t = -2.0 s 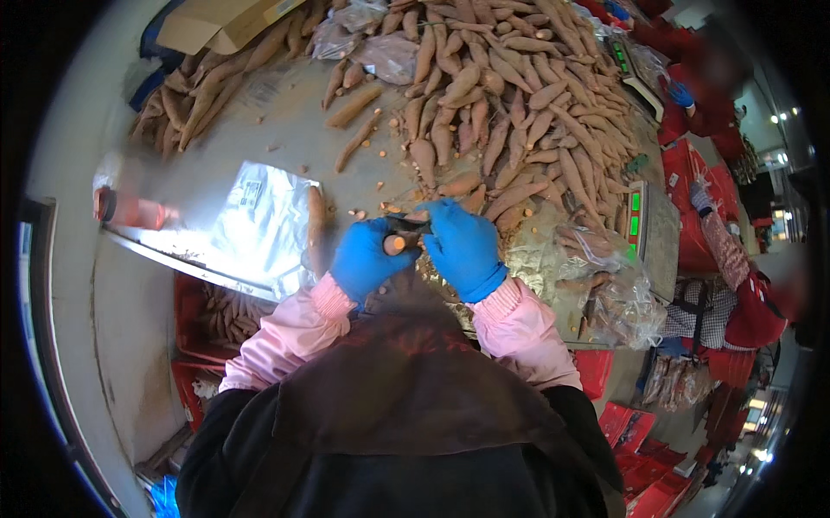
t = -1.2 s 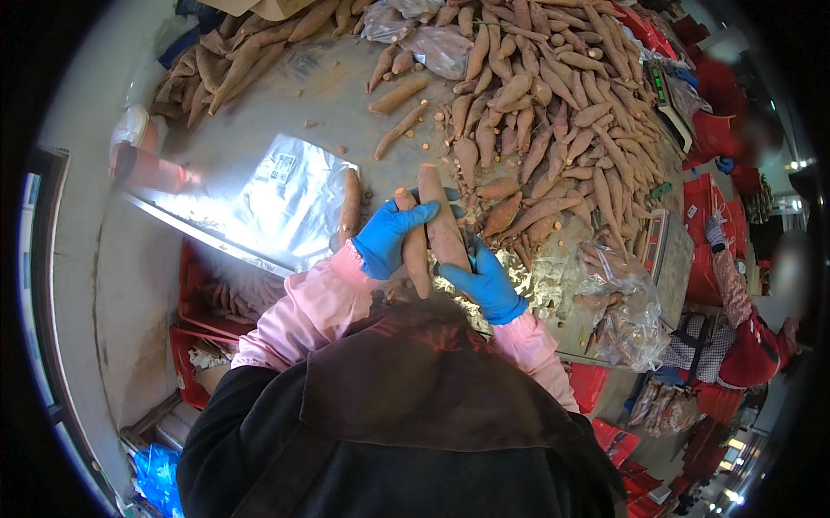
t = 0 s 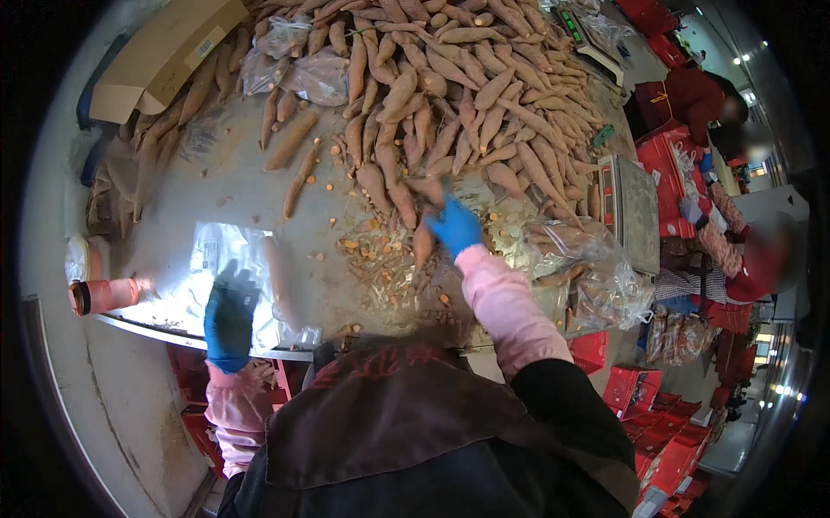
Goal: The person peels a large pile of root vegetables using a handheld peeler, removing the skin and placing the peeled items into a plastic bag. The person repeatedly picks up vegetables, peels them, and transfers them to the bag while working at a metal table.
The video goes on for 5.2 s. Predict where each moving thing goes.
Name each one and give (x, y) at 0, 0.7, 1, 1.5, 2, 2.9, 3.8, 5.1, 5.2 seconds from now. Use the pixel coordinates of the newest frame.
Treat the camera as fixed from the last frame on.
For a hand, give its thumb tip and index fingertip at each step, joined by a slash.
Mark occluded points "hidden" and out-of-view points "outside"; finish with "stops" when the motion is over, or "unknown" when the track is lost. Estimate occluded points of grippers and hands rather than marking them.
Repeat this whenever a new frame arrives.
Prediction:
small metal trimming tool: hidden hidden hidden (399, 258) (400, 261) hidden (437, 272) (383, 234) hidden
long tapered sweet potato: (508, 181) (446, 187) (447, 218) (373, 266) (328, 245) (347, 274) (376, 253) (352, 300) (341, 294)
long thick sweet potato: (533, 122) (533, 122) (533, 122) (533, 122) (533, 122) (533, 122) (391, 215) (360, 256) (348, 245)
left hand: (218, 294)/(233, 263) (315, 288)/(333, 275) (377, 275)/(404, 268) (373, 299)/(374, 257) (296, 243)/(305, 217) (330, 263)/(334, 240) (386, 227)/(388, 202) (316, 239)/(330, 220) (304, 242)/(316, 220)
right hand: (424, 221)/(438, 193) (458, 185)/(456, 162) (466, 225)/(445, 201) (408, 266)/(398, 248) (401, 259)/(397, 250) (474, 146)/(482, 154) (430, 273)/(429, 266) (395, 230)/(388, 231) (411, 233)/(405, 234)

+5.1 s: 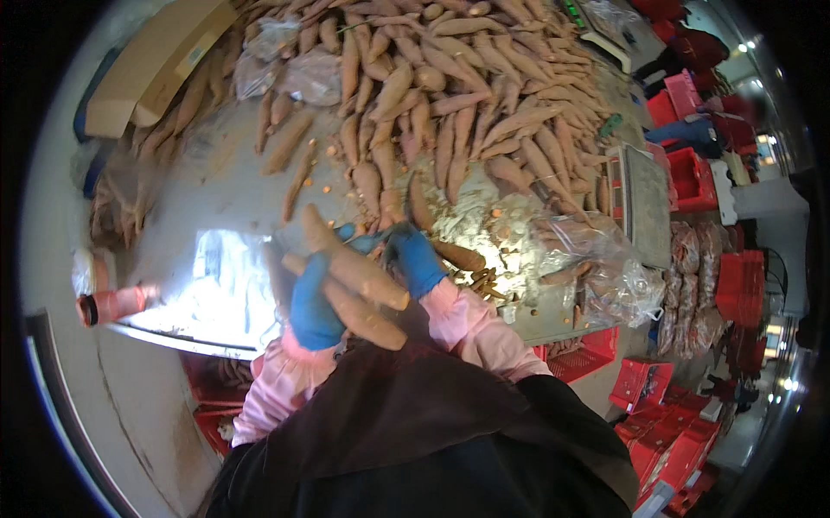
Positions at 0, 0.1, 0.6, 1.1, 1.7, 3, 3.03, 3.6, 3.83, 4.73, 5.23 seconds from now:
small metal trimming tool: (383, 236) hidden hidden hidden hidden (427, 266) (424, 266) (446, 229) (454, 189) (402, 259) (355, 256)
long tapered sweet potato: (350, 307) (339, 301) (345, 297) (342, 301) (341, 320) (302, 313) (316, 322) (323, 324) (295, 352) hidden hidden
long thick sweet potato: (354, 264) (340, 255) (358, 252) (352, 258) (347, 288) (335, 288) (350, 296) (364, 271) (325, 282) hidden hidden
pointed sweet potato: hidden hidden hidden (431, 271) (439, 257) (371, 273) (378, 276) (367, 261) (288, 282) hidden hidden
left hand: (309, 248)/(325, 226) (298, 251)/(312, 226) (319, 250)/(339, 234) (316, 254)/(331, 242) (319, 275)/(343, 260) (316, 314)/(325, 279) (332, 322)/(336, 284) (338, 303)/(349, 268) (261, 318)/(279, 287) (263, 295)/(254, 286) (286, 281)/(284, 277)
right hand: (395, 231)/(387, 232) (412, 233)/(406, 234) (511, 167)/(525, 165) (443, 267)/(439, 248) (458, 207)/(455, 211) (399, 282)/(408, 297) (396, 280)/(409, 301) (423, 220)/(410, 240) (440, 199)/(427, 216) (387, 268)/(380, 280) (299, 284)/(309, 249)

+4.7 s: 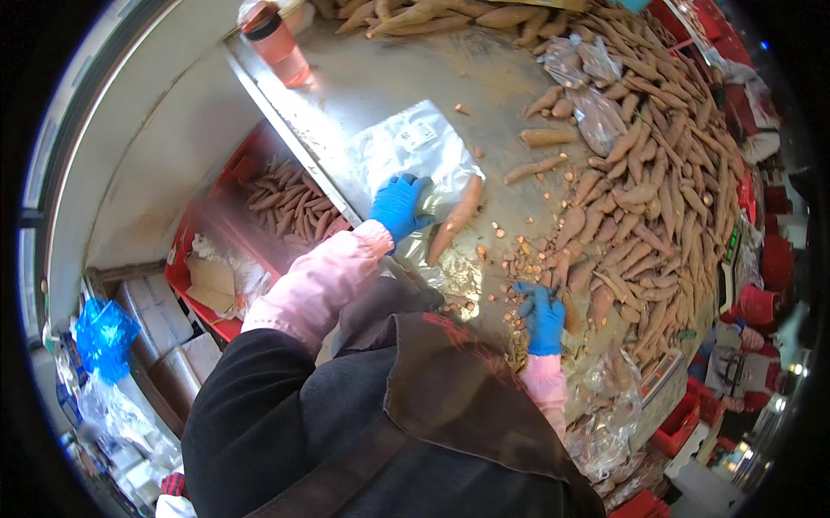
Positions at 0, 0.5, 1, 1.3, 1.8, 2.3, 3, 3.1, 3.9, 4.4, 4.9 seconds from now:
small metal trimming tool: (555, 293) (523, 256) (492, 222) (531, 227) (564, 260) (568, 270) (579, 324) (581, 320) (595, 287) (580, 296) (576, 280)
curved trimmed sweet potato: (456, 219) (456, 219) (478, 206) (471, 217) (489, 240) (484, 236) hidden hidden hidden hidden hidden
long thin sweet potato: hidden hidden hidden hidden hidden hidden (609, 284) (609, 284) (585, 267) (591, 284) (549, 295)
left hand: (426, 203)/(426, 188) (447, 213)/(447, 207) (457, 226)/(461, 205) (473, 216)/(477, 205) (474, 236)/(501, 212) (478, 214)/(513, 211) (291, 158)/(307, 145) (381, 182)/(394, 167) (497, 284)/(509, 278) (576, 299)/(575, 278) (525, 306)/(526, 285)
right hand: (539, 287)/(524, 289) (464, 228)/(488, 212) (481, 231)/(484, 215) (504, 232)/(503, 234) (535, 256)/(527, 248) (539, 267)/(530, 253) (569, 316)/(577, 310) (568, 314)/(583, 309) (587, 285)/(586, 290) (594, 303)/(584, 294) (582, 279)/(576, 280)

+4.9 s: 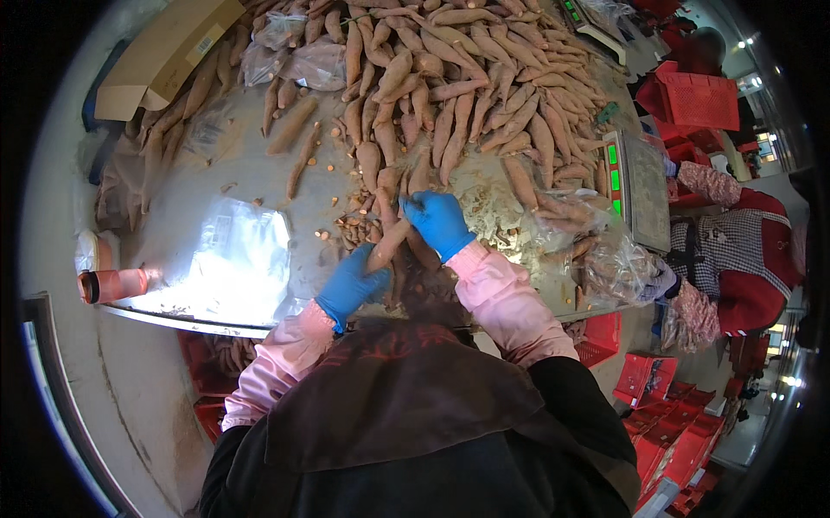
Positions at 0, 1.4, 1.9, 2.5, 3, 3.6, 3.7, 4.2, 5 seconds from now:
small metal trimming tool: (407, 203) hidden (441, 236) (417, 220) (392, 250) (418, 223) (431, 230) (389, 217) (384, 212)
long thin sweet potato: (388, 245) (350, 253) (390, 226) (370, 228) (310, 258) (261, 307) (235, 336) hidden hidden
short plump sweet potato: (520, 181) (504, 169) (420, 223) (390, 254) (321, 230) (261, 285) (232, 320) hidden hidden
clear plastic bag: (241, 258) (241, 258) (241, 258) (241, 258) (241, 258) (241, 258) (241, 258) (241, 258) (283, 214)
left hand: (384, 270)/(377, 251) (346, 240)/(355, 239) (410, 245)/(413, 223) (394, 266)/(391, 245) (300, 232)/(329, 202) (253, 292)/(272, 254) (229, 324)/(242, 290) (197, 321)/(187, 316) (264, 246)/(265, 230)
right hand: (408, 199)/(411, 201) (495, 192)/(505, 185) (418, 256)/(415, 223) (432, 226)/(416, 207) (392, 250)/(374, 221) (401, 242)/(390, 242) (413, 246)/(399, 246) (380, 242)/(367, 244) (366, 221)/(356, 225)

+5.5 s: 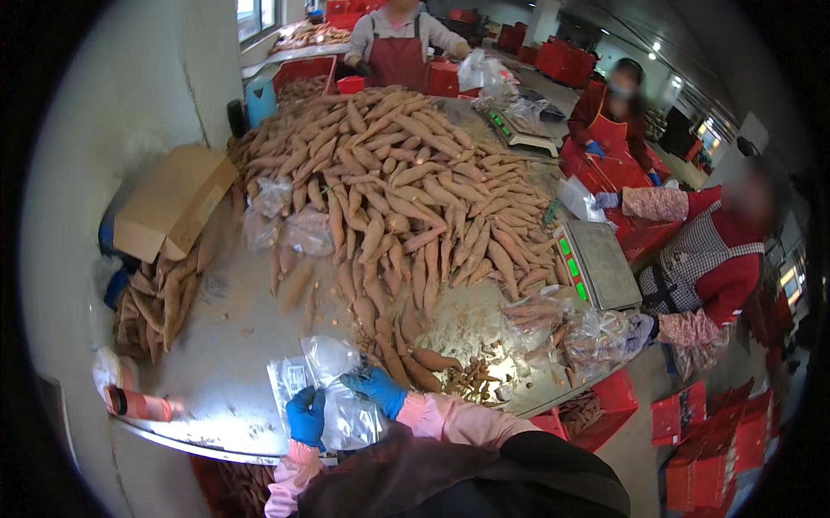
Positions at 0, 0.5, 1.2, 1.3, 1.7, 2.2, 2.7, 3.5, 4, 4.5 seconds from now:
small metal trimming tool: (362, 366) (486, 320) (456, 339) (464, 328) hidden hidden hidden hidden hidden hidden
clear plastic bag: (337, 382) (435, 337) (384, 380) (387, 380) (395, 389) (339, 403) (305, 375) stops
large tapered sweet potato: (503, 265) (503, 265) (503, 265) (503, 265) (503, 265) (503, 265) (477, 275) (390, 348) (407, 344) (432, 356)
left hand: (320, 393)/(316, 390) (300, 398)/(295, 376) (327, 404)/(325, 404) (316, 409)/(314, 409) (384, 395)/(379, 360) (290, 397)/(287, 386) (300, 358)/(287, 328) (349, 324)/(369, 307) (376, 330)/(385, 306) (416, 351)/(425, 336)
right hand: (342, 380)/(345, 386) (463, 331)/(457, 328) (427, 350)/(425, 358) (439, 337)/(434, 340) (383, 383)/(388, 377) (457, 332)/(464, 329) (465, 294)/(473, 289) (394, 377)/(391, 379) (444, 359)/(429, 375) (462, 342)/(459, 358)

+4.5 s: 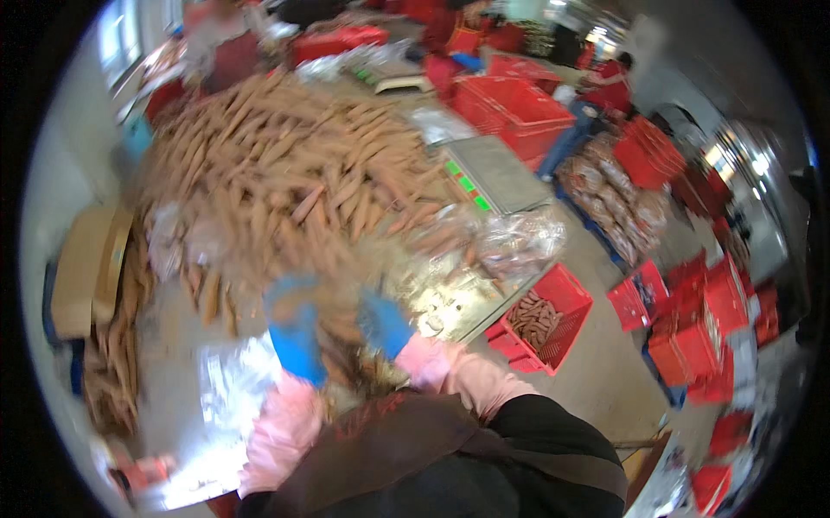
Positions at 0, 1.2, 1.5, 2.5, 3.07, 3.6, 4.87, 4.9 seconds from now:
large tapered sweet potato: (309, 298) (327, 329) (304, 313) (313, 299) (315, 285) stops
left hand: (308, 304)/(315, 289) (369, 355)/(366, 321) (303, 316)/(305, 293) (308, 318)/(306, 310) (305, 306)/(307, 302) (295, 318)/(305, 311) (306, 316)/(315, 311) (307, 317)/(315, 312)
right hand: (365, 287)/(368, 303) (373, 312)/(375, 311) (338, 347)/(335, 353) (328, 343)/(331, 334) (332, 331)/(335, 321) (371, 252)/(368, 248) (367, 161)/(373, 163) (367, 167)/(373, 168)

